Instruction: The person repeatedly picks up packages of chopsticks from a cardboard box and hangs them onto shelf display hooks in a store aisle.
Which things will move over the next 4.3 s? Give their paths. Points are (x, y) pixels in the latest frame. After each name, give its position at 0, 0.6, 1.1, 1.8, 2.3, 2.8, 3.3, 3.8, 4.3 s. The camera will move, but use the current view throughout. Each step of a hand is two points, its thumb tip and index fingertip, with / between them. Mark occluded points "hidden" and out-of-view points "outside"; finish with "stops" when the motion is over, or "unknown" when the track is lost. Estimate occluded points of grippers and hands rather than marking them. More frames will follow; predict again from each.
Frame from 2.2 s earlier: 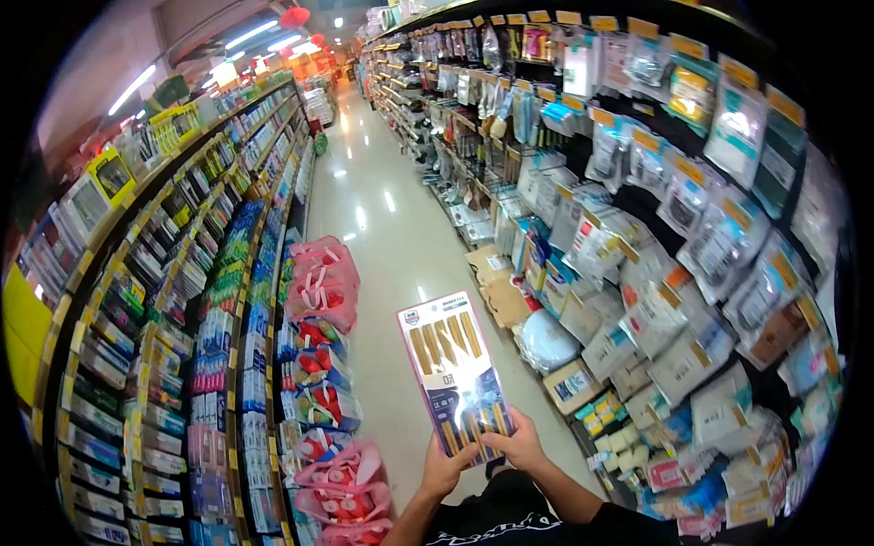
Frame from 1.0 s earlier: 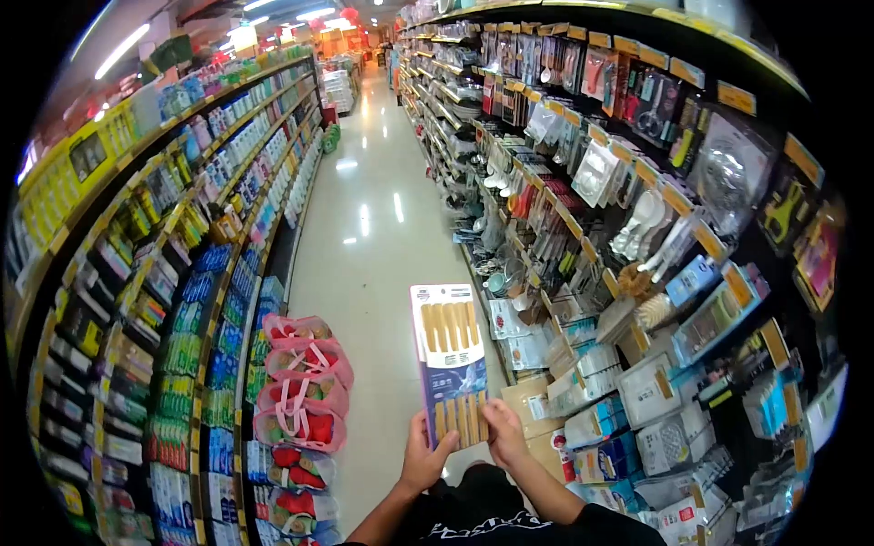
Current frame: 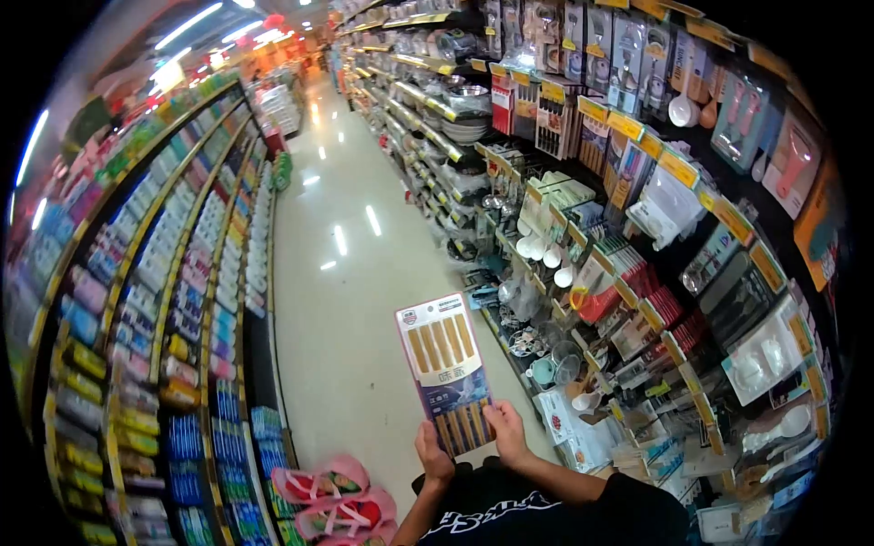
pack of bamboo chopsticks: (445, 374) (540, 191) (551, 144) (577, 142) (591, 129) hidden hidden hidden hidden
left hand: (423, 422)/(444, 416) (517, 212)/(515, 210) (536, 162)/(534, 159) (553, 152)/(556, 156) (567, 150)/(564, 142) (539, 396)/(555, 404) outside outside unknown
right hand: (488, 412)/(482, 409) (540, 229)/(544, 234) (550, 176)/(559, 179) (562, 163)/(574, 170) (560, 188)/(577, 194) (565, 402)/(573, 419) outside outside unknown

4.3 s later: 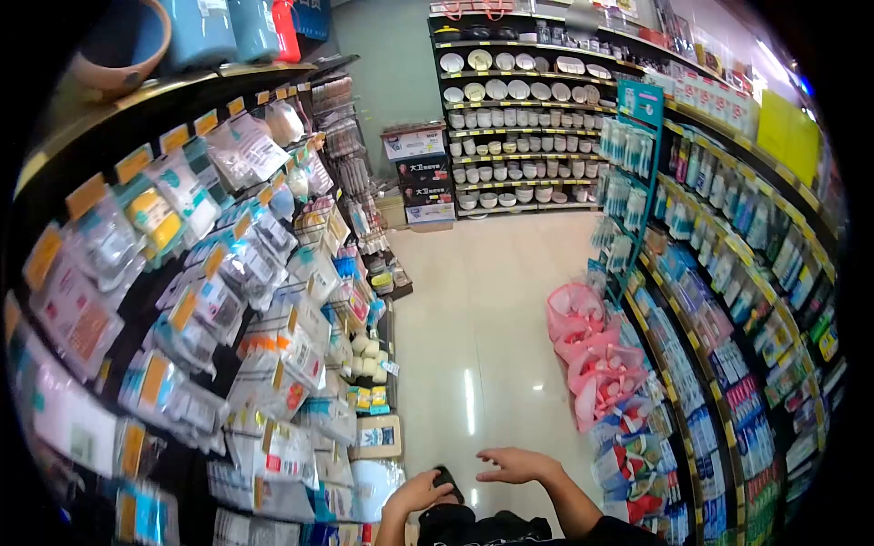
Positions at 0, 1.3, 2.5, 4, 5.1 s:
pack of bamboo chopsticks: hidden hidden (392, 112) (403, 98) (476, 148)
left hand: (452, 486)/(438, 473) (412, 224)/(405, 229) (401, 145)/(396, 147) (414, 114)/(408, 112) (483, 153)/(483, 163)
right hand: (482, 478)/(485, 458) (423, 203)/(424, 205) (413, 142)/(414, 140) (413, 115)/(407, 117) (462, 166)/(468, 169)

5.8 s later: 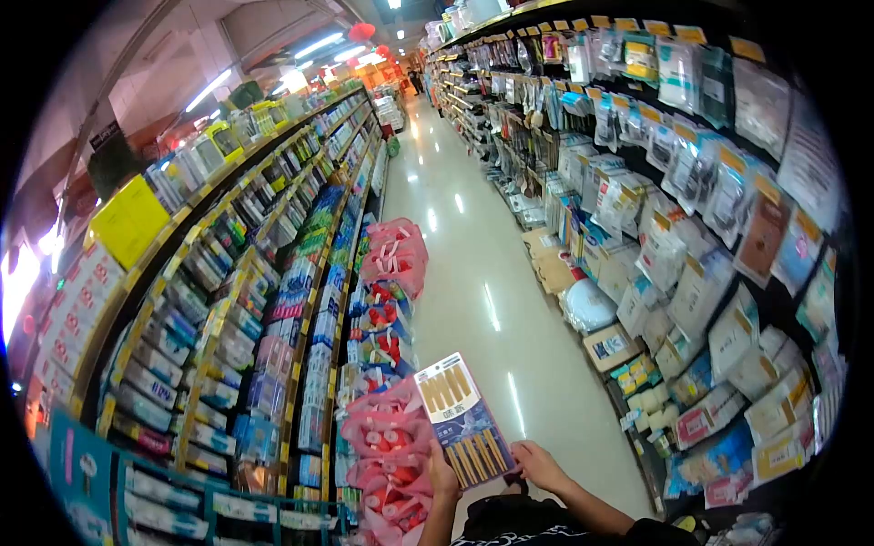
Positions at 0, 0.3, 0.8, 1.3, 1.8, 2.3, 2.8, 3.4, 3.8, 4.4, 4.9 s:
pack of bamboo chopsticks: (463, 420) (487, 290) (477, 200) (454, 163) (441, 142) (432, 123) (453, 117) (478, 92) (483, 85) (494, 84) (499, 80)
left hand: (428, 442)/(451, 435) (449, 318)/(475, 320) (454, 229)/(474, 231) (438, 180)/(450, 185) (429, 168)/(441, 169) (422, 133)/(430, 136) (436, 130)/(441, 133) (474, 98)/(476, 100) (480, 90)/(483, 92) (492, 86)/(494, 88) (494, 93)/(490, 89)
right hand: (514, 446)/(510, 450) (521, 319)/(512, 332) (497, 215)/(491, 225) (476, 175)/(468, 184) (454, 149)/(451, 157) (451, 133)/(448, 141) (461, 121)/(458, 125) (479, 94)/(479, 98) (483, 89)/(485, 92) (490, 88)/(494, 89) (480, 108)/(482, 108)

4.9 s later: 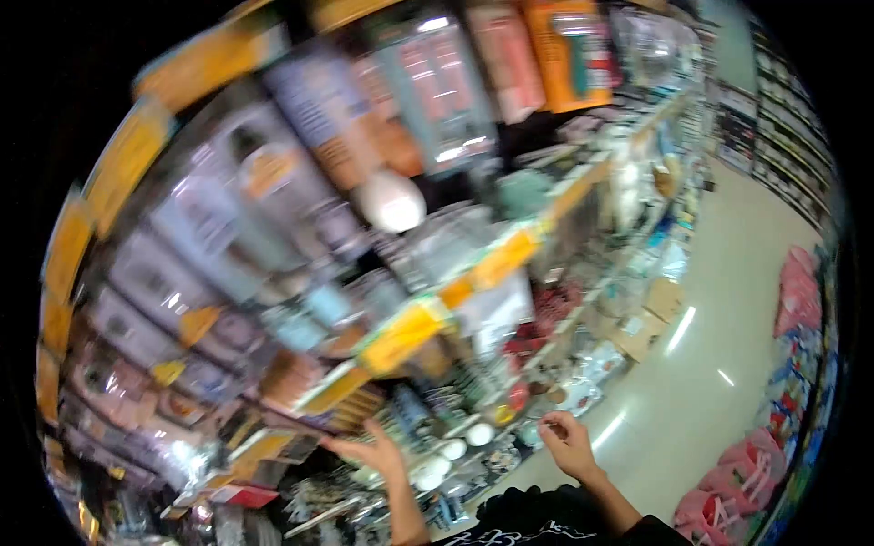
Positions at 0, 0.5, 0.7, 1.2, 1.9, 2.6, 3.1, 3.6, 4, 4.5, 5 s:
left hand: (369, 421)/(323, 439) (657, 346)/(645, 321) (703, 324)/(694, 312) (775, 228)/(771, 222) (764, 177)/(757, 175) (760, 135)/(758, 135) (757, 131)/(752, 133) (750, 122)/(745, 123) (750, 109)/(748, 111) (737, 96)/(733, 97) (725, 79)/(721, 78)
right hand: (542, 431)/(545, 421) (723, 355)/(720, 352) (746, 324)/(744, 321) (788, 259)/(792, 263) (770, 173)/(768, 172) (765, 165)/(767, 171) (763, 130)/(765, 132) (757, 123)/(759, 127) (754, 118)/(756, 124) (741, 96)/(742, 96) (730, 81)/(731, 79)

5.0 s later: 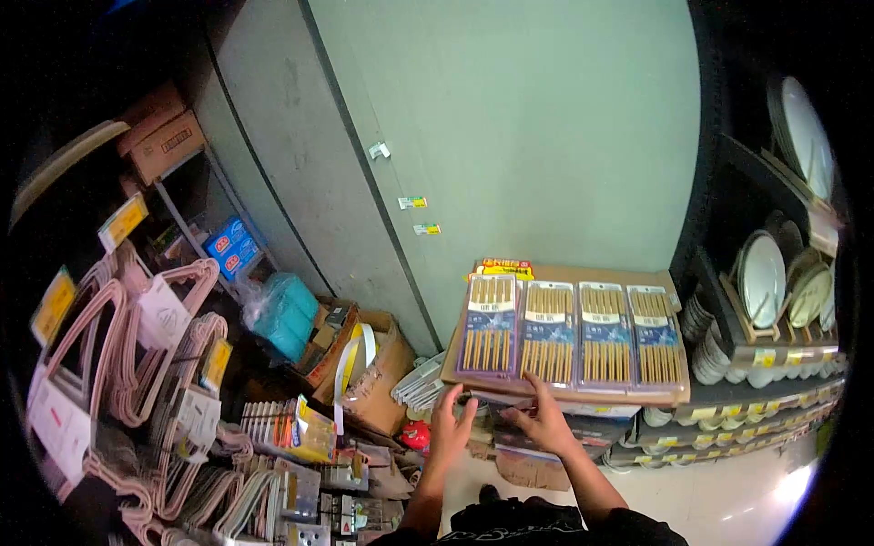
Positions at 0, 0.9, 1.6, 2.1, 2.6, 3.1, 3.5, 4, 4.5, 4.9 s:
pack of bamboo chopsticks: (489, 325) (472, 373) hidden hidden hidden hidden hidden hidden hidden hidden
left hand: (472, 402)/(456, 386) (494, 443)/(485, 446) unknown
right hand: (514, 412)/(529, 375) (529, 441)/(515, 399) unknown

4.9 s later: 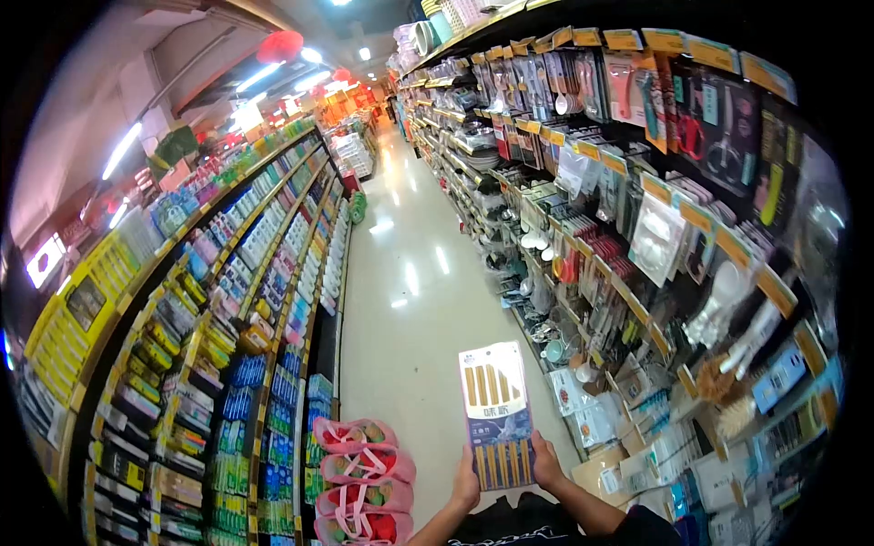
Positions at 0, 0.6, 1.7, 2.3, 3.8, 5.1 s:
pack of bamboo chopsticks: (497, 415) (474, 278) (511, 159) (517, 157) hidden hidden
left hand: (462, 448)/(485, 443) (452, 298)/(468, 299) (498, 172)/(501, 174) (501, 164)/(508, 167) (534, 342)/(551, 347) unknown
right hand: (534, 434)/(512, 445) (498, 278)/(487, 290) (510, 167)/(511, 172) (507, 161)/(512, 168) (502, 334)/(510, 352) unknown

